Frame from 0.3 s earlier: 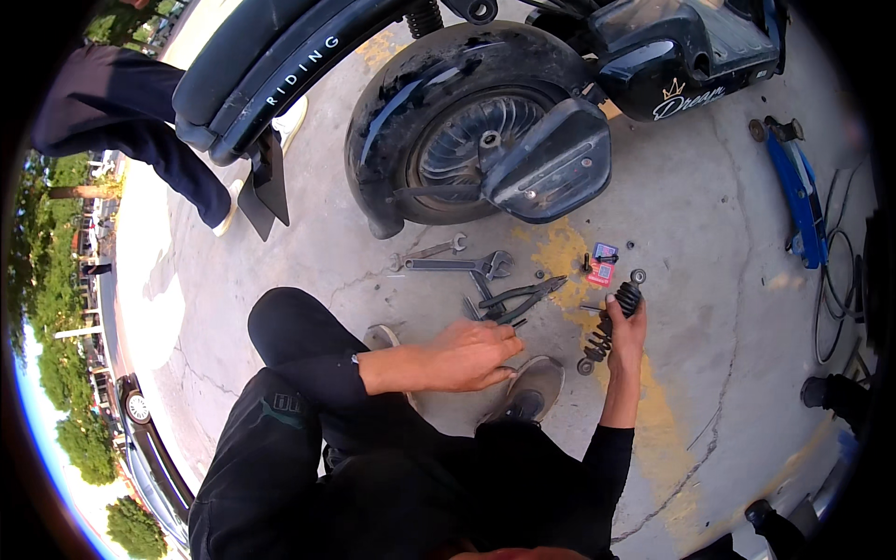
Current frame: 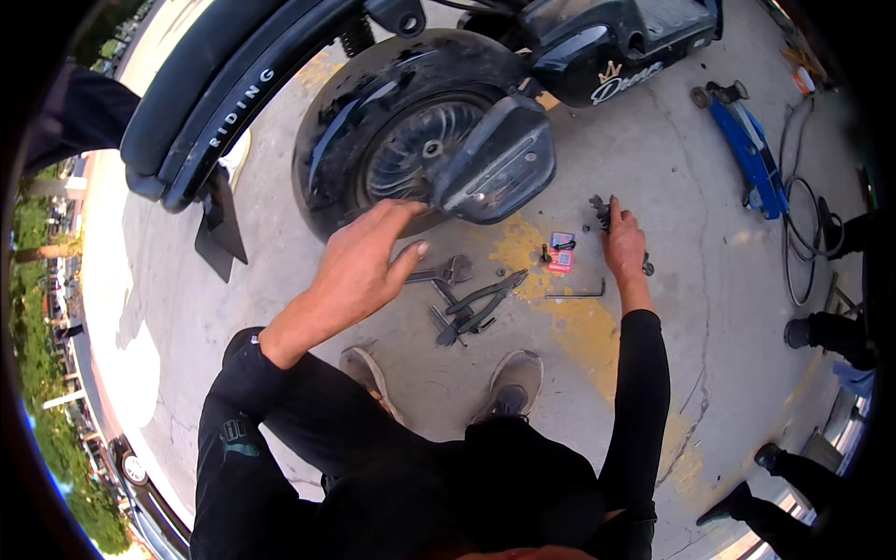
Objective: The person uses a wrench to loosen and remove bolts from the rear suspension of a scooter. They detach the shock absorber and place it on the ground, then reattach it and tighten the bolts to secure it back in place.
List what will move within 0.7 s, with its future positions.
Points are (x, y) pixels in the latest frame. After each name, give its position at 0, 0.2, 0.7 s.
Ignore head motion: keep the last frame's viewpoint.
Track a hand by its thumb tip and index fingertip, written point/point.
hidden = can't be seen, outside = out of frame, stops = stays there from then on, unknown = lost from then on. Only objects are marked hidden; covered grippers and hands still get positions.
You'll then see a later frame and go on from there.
right hand: (607, 233)/(615, 199) (604, 230)/(609, 201) (595, 246)/(619, 220)

